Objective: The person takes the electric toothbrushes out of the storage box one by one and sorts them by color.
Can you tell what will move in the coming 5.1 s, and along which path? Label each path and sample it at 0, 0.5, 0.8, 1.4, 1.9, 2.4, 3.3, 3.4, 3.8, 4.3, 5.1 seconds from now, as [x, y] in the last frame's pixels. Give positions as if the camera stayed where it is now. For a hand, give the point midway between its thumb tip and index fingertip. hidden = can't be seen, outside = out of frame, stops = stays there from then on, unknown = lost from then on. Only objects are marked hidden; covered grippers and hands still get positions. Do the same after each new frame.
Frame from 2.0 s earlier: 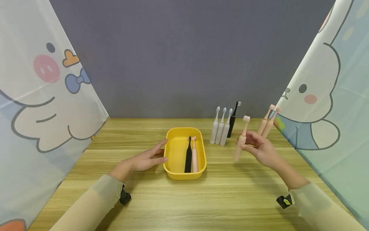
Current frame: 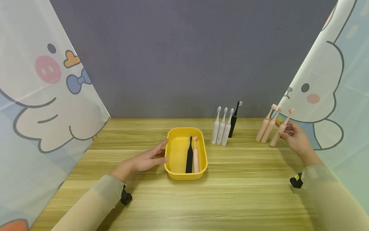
right hand: [286, 127] [284, 127] [283, 127] [283, 127] [283, 128] [285, 129] [280, 148] [275, 149] [248, 149] [217, 147] [190, 145]

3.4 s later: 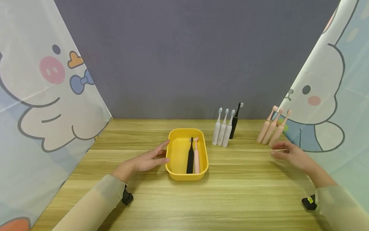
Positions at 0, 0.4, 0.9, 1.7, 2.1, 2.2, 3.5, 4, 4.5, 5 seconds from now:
black electric toothbrush: [191, 157] [191, 157] [191, 157] [191, 157] [191, 157] [190, 156] [184, 157] [184, 155] [183, 153] [183, 151]
right hand: [276, 150] [249, 150] [218, 147] [191, 145] [187, 152] [186, 152] [178, 157] [177, 155] [178, 151] [178, 149]

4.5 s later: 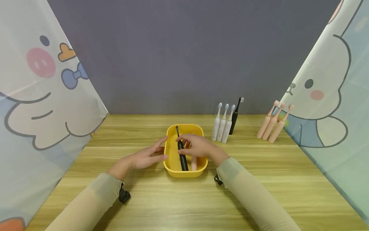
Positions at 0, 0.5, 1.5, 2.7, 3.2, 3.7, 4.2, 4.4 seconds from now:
black electric toothbrush: [182, 150] [182, 149] [183, 148] [184, 150] [189, 143] [206, 130] [231, 129] [238, 129]
right hand: [176, 149] [177, 146] [180, 150] [181, 155] [187, 145] [205, 132] [231, 130] [238, 129]

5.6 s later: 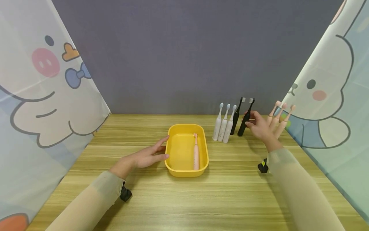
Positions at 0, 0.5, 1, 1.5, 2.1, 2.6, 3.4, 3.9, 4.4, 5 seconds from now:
right hand: [248, 117] [246, 117] [246, 117] [246, 118] [249, 119] [253, 125] [235, 138] [213, 138] [194, 148] [193, 153]

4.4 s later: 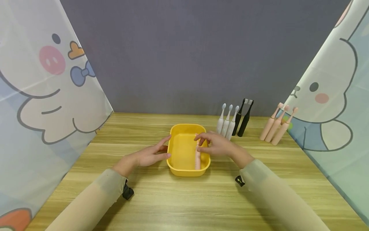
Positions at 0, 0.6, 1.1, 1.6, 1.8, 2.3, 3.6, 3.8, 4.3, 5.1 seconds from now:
pink electric toothbrush: [198, 153] [197, 153] [194, 153] [194, 153] [193, 153] [193, 153] [190, 147] [190, 146] [191, 144] [193, 146]
right hand: [196, 147] [195, 153] [190, 152] [188, 153] [188, 152] [188, 152] [186, 143] [186, 141] [188, 142] [192, 145]

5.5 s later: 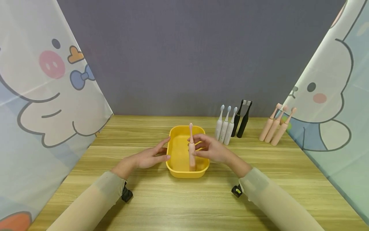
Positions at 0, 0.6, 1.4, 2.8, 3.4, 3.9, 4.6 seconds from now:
pink electric toothbrush: [192, 149] [193, 151] [193, 153] [215, 131] [240, 135] [261, 141] [286, 138]
right hand: [190, 150] [191, 153] [191, 157] [217, 132] [241, 135] [264, 141] [289, 138]

